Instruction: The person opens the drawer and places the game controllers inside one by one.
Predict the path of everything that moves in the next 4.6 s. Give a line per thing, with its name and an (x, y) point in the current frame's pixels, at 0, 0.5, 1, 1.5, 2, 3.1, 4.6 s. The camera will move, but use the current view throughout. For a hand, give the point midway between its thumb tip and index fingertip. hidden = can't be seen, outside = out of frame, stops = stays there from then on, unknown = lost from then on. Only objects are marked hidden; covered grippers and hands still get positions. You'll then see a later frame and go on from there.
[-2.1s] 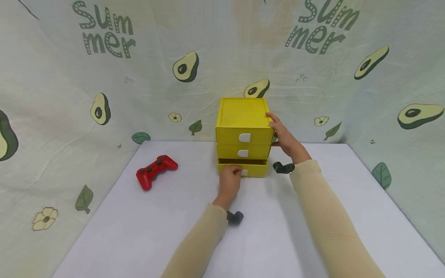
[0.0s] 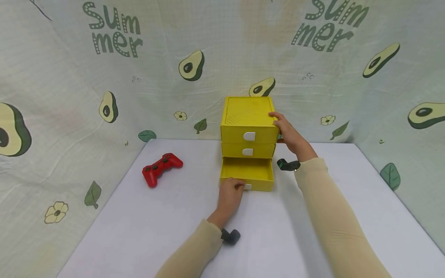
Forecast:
left hand: (246, 187) (244, 187) (231, 177) (212, 167) (197, 162) (171, 161) (163, 169)

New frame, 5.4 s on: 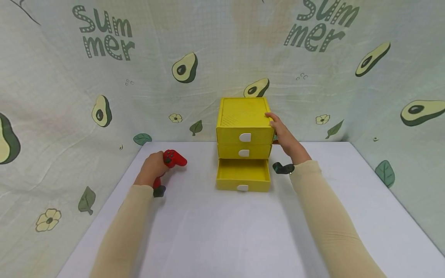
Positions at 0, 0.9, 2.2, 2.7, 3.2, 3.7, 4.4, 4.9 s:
red game controller: (163, 164) (173, 157) (193, 154) (206, 154) (221, 155) (234, 155) (240, 159) (242, 165)
left hand: (165, 166) (179, 159) (200, 154) (213, 155) (228, 155) (241, 156) (248, 159) (249, 164)

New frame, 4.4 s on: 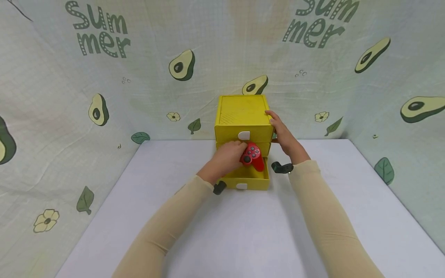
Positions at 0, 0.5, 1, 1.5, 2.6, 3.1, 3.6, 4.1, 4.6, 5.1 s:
red game controller: (238, 158) (239, 163) (240, 166) (239, 167) stops
left hand: (246, 158) (248, 163) (247, 167) (245, 171) (246, 172) (244, 167) (244, 167) (242, 172) (240, 180) (240, 185)

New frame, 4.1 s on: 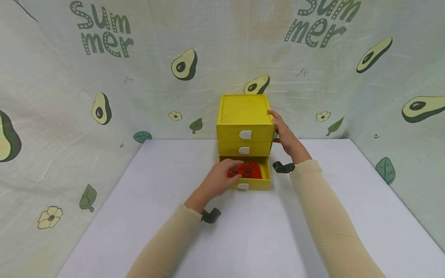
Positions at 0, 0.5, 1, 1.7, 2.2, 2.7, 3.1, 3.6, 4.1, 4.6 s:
yellow drawer with white handle: (244, 181) (244, 181) (244, 181) (245, 181) (245, 178) (244, 175) (244, 172) (245, 168) (245, 164) (245, 162)
left hand: (243, 171) (242, 179) (242, 184) (243, 186) (245, 185) (244, 179) (243, 174) (243, 169) (244, 165) (244, 163)

